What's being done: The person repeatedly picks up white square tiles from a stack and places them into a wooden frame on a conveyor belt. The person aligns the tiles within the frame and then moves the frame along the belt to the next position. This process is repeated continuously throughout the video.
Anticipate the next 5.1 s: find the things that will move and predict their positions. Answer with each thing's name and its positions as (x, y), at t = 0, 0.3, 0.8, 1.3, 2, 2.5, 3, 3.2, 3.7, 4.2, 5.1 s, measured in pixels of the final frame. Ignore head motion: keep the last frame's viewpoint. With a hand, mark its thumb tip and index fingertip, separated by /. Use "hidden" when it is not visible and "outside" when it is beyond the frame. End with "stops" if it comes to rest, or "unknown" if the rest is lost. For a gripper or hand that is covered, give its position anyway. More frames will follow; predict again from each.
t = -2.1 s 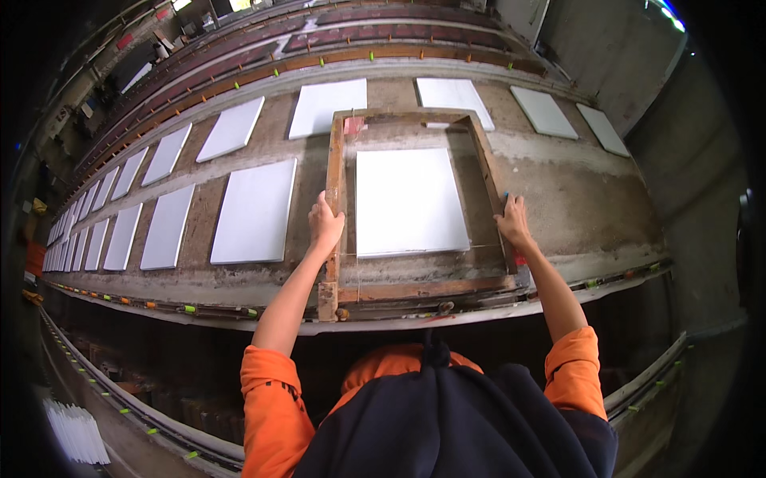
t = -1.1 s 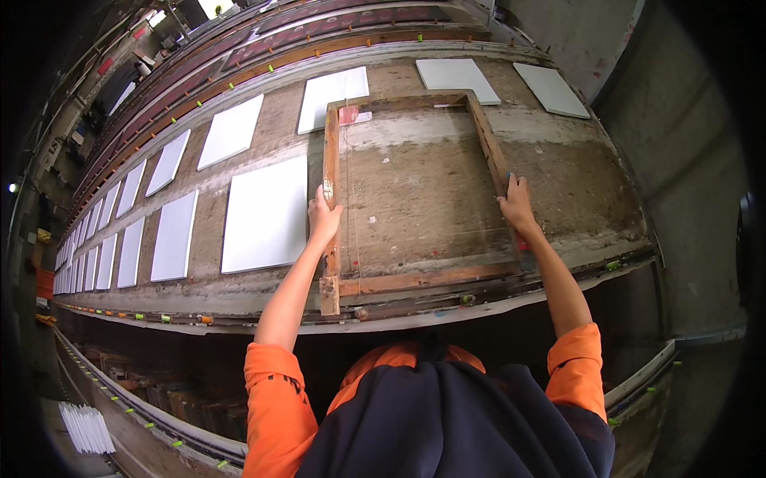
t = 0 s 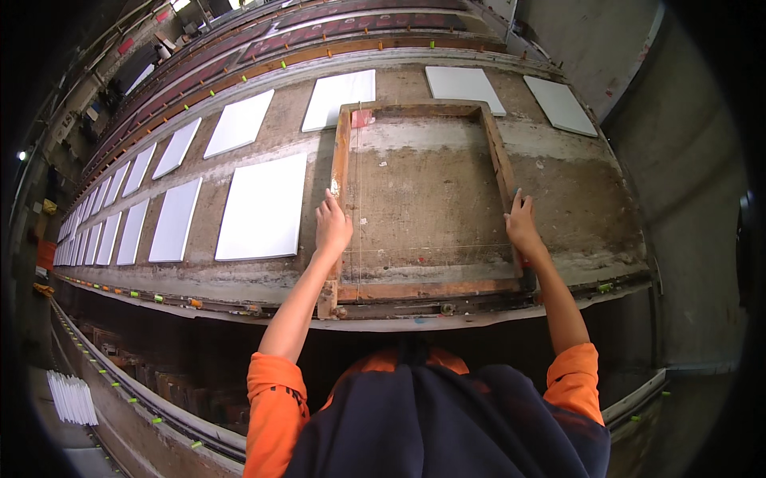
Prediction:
wooden frame: (427, 200) (421, 200) (414, 183) stops
left hand: (347, 217)/(324, 190) (353, 219)/(327, 191) (174, 318)/(168, 310) (211, 372)/(210, 373) (187, 361)/(189, 361) (126, 338)/(126, 338) (77, 318)/(76, 318) (70, 316)/(70, 317) (66, 306)/(67, 309) (63, 283)/(61, 285) (74, 238)/(75, 236)
right hand: (507, 215)/(520, 190) (508, 216)/(521, 191) (266, 229)/(253, 214) (228, 339)/(231, 337) (183, 326)/(187, 326) (127, 315)/(128, 313) (77, 302)/(77, 303) (70, 303)/(70, 304) (64, 290)/(64, 292) (71, 255)/(71, 255) (77, 237)/(79, 232)

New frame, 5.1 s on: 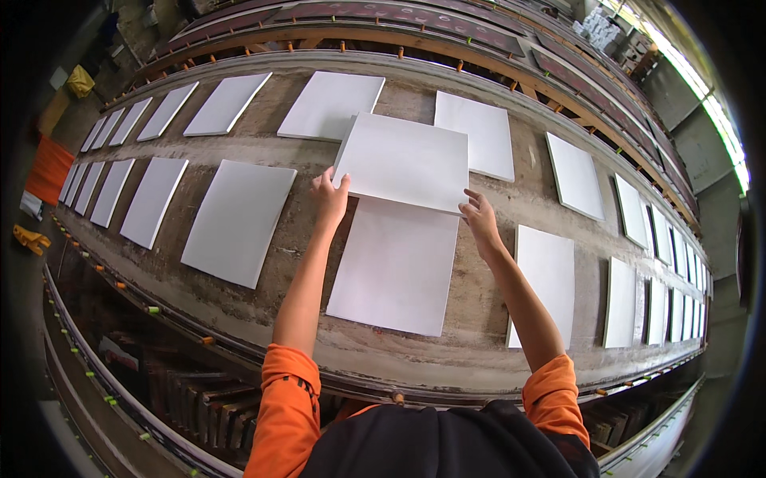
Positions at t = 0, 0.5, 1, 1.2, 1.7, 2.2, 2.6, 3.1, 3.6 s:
white square tile: (405, 161) (518, 176) (666, 357) (665, 391) (677, 387) (690, 380) (697, 379) (703, 367) (706, 356)
left hand: (350, 176)/(329, 166) (439, 172)/(440, 157) (643, 319)/(641, 310) (652, 362)/(650, 355) (668, 365)/(666, 358) (682, 370)/(680, 368) (690, 368)/(687, 365) (697, 359)/(695, 355) (701, 353)/(699, 341)
right hand: (461, 205)/(468, 192) (568, 244)/(584, 225) (635, 408)/(644, 401) (630, 429)/(636, 427) (657, 416)/(656, 418) (673, 404)/(670, 408) (685, 400)/(682, 402) (694, 384)/(692, 386) (699, 372)/(697, 374)

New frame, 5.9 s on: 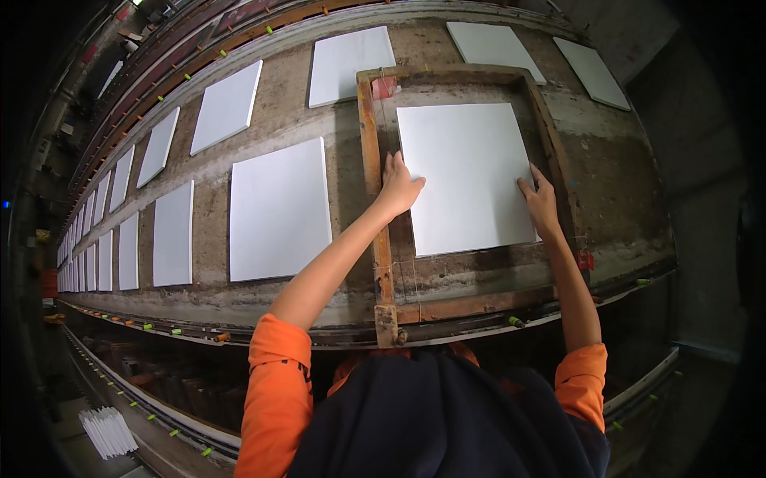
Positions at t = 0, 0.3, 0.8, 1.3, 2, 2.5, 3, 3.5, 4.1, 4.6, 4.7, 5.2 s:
wooden frame: (469, 191) (469, 191) (469, 191) (469, 191) (469, 191) (469, 191) (469, 191) (469, 191) (473, 192) (573, 160) (595, 165) (603, 181)
left hand: (425, 180)/(394, 150) (420, 188)/(394, 158) (417, 191)/(396, 159) (420, 193)/(410, 164) (459, 196)/(440, 157) (443, 140)/(420, 117) (436, 170)/(399, 144) (469, 223)/(440, 178) (385, 190)/(353, 164) (476, 137)/(443, 102) (510, 142)/(480, 107) (542, 164)/(523, 134)
right hand: (520, 179)/(527, 166) (517, 184)/(526, 170) (514, 182)/(524, 167) (508, 186)/(521, 167) (478, 200)/(481, 165) (469, 148)/(468, 120) (487, 169)/(503, 142) (489, 208)/(503, 170) (557, 193)/(573, 170) (631, 165)/(643, 148) (642, 169)/(653, 153) (638, 187)/(646, 172)

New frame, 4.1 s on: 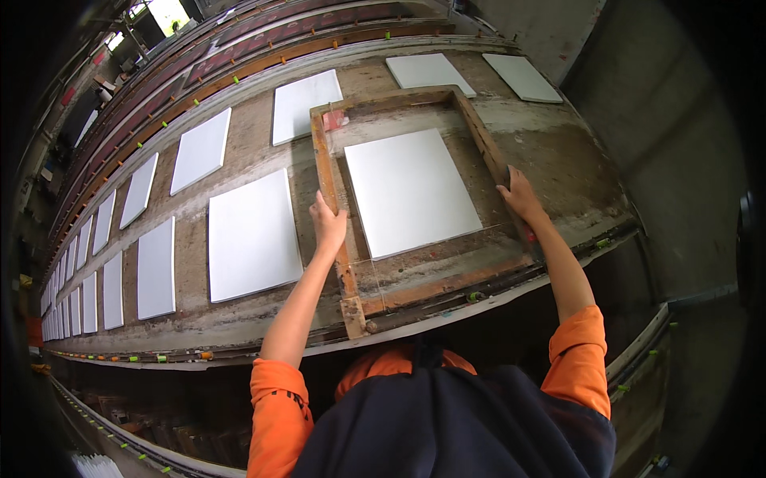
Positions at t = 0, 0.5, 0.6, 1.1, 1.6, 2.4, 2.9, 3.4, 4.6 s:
wooden frame: (419, 197) (494, 150) (516, 151) (533, 169) (532, 169) (532, 176) (534, 172) (527, 170) hidden
left hand: (343, 209)/(314, 190) (413, 149)/(383, 125) (444, 149)/(414, 124) (481, 166)/(459, 143) (479, 170)/(458, 147) (478, 181)/(456, 157) (481, 182)/(459, 158) (506, 184)/(487, 152) (253, 449)/(245, 447)
right hand: (499, 188)/(511, 165) (564, 146)/(573, 128) (577, 148)/(586, 131) (582, 169)/(588, 154) (581, 167)/(587, 152) (581, 171)/(586, 156) (583, 172)/(589, 157) (583, 172)/(591, 154) (249, 398)/(246, 401)

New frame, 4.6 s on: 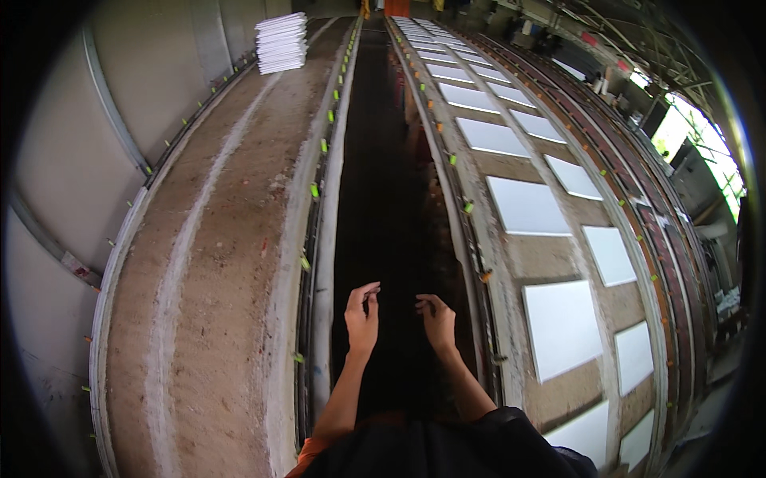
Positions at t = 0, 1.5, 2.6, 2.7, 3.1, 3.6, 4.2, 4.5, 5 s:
white square tile: hidden (443, 40) (443, 40) (443, 40) (443, 40) (443, 40) (443, 42) (442, 32) (429, 24)
left hand: (373, 293)/(375, 284) (374, 93)/(372, 90) (371, 48)/(371, 48) (374, 44)/(374, 44) (392, 34)/(394, 35) (423, 32)/(425, 36) (436, 41)/(437, 45) (437, 33)/(437, 36) (430, 29)/(438, 32)
right hand: (426, 303)/(421, 297) (392, 94)/(395, 91) (385, 42)/(384, 42) (389, 38)/(387, 38) (416, 42)/(415, 42) (442, 47)/(443, 48) (447, 49)/(453, 54) (439, 35)/(448, 38) (416, 30)/(421, 33)

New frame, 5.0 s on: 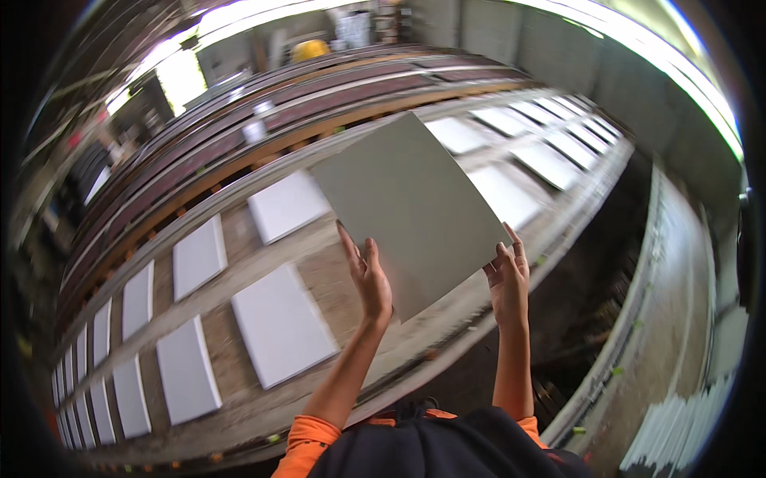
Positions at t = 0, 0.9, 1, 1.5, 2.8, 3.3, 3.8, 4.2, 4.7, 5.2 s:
white square tile: (407, 213) (625, 232) (630, 229) (637, 206) (647, 155) (645, 141) (633, 126) (622, 120) (612, 123) (613, 124)
left hand: (371, 239)/(339, 224) (605, 222)/(602, 211) (610, 222)/(606, 208) (621, 204)/(617, 192) (638, 154)/(634, 150) (635, 136)/(632, 135) (625, 123)/(622, 122) (616, 119)/(611, 117) (610, 122)/(605, 120) (609, 125)/(606, 122)
right hand: (500, 246)/(501, 226) (632, 262)/(636, 266) (637, 259)/(640, 263) (642, 228)/(644, 232) (652, 170)/(654, 174) (651, 151)/(653, 154) (639, 136)/(640, 137) (626, 126)/(625, 126) (615, 124)/(613, 122) (614, 126)/(611, 124)

